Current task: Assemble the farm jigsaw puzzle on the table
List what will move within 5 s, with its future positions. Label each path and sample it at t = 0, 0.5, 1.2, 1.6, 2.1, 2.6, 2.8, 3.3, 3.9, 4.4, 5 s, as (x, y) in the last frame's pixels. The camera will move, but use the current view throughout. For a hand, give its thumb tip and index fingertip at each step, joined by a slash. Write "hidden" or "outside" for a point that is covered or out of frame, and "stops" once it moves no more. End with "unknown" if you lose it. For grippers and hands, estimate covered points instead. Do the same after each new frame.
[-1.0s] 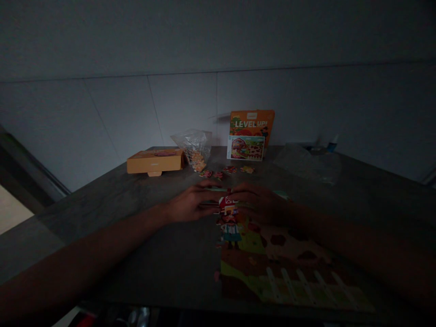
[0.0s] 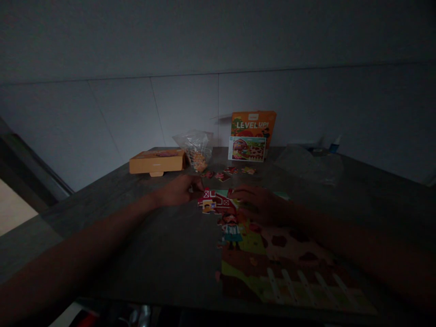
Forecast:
red barn window puzzle piece: (208, 201) (212, 209) (211, 209) (212, 220) (215, 223) (214, 221) (215, 221) (214, 221) (194, 210) (194, 203) (193, 204)
left hand: (203, 195)/(202, 195) (208, 205)/(207, 206) (206, 219)/(206, 207) (199, 229)/(203, 216) (205, 237)/(205, 221) (205, 235)/(204, 217) (207, 234)/(205, 218) (207, 234)/(205, 220) (188, 218)/(189, 206) (190, 212)/(189, 200) (191, 212)/(189, 203)

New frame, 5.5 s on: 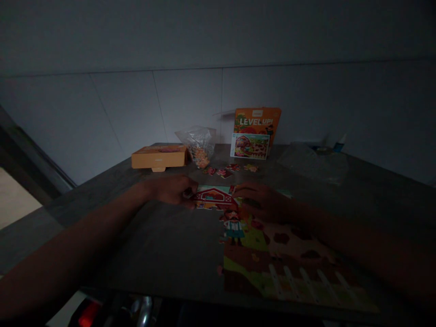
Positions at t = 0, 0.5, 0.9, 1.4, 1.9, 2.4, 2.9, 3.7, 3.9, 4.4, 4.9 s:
red and purple puzzle piece: hidden hidden hidden hidden hidden (249, 182) (248, 182) (238, 187) (236, 192) (232, 193) (232, 194)
left hand: (192, 208)/(190, 200) (193, 207)/(190, 202) (192, 207)/(191, 202) (197, 206)/(198, 208) (201, 198)/(201, 205) (202, 197)/(204, 203) (203, 197)/(204, 205) (219, 205)/(232, 197) (218, 204)/(232, 192) (209, 199)/(231, 192) (209, 202)/(234, 196)
right hand: (243, 204)/(233, 199) (243, 204)/(233, 199) (243, 204)/(233, 199) (243, 205)/(233, 199) (245, 195)/(236, 192) (255, 180)/(250, 178) (253, 184)/(248, 182) (242, 198)/(236, 182) (242, 198)/(233, 186) (243, 199)/(233, 188) (243, 202)/(233, 193)

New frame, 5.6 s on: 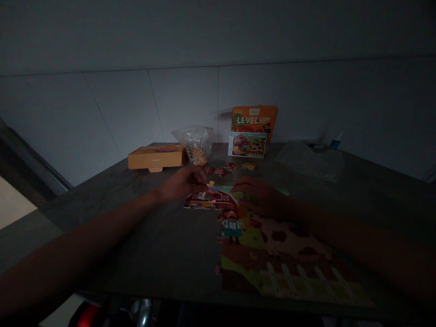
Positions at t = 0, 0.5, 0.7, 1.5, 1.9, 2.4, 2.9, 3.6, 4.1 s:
red and purple puzzle piece: (207, 191) (192, 213) (192, 214) stops
left hand: (207, 189)/(207, 183) (190, 209)/(199, 205) (192, 211)/(199, 203) (191, 214)/(194, 207) (189, 212)/(192, 208) (193, 214)/(193, 207) (195, 208)/(195, 205) (199, 204)/(201, 207) (200, 205)/(198, 209)

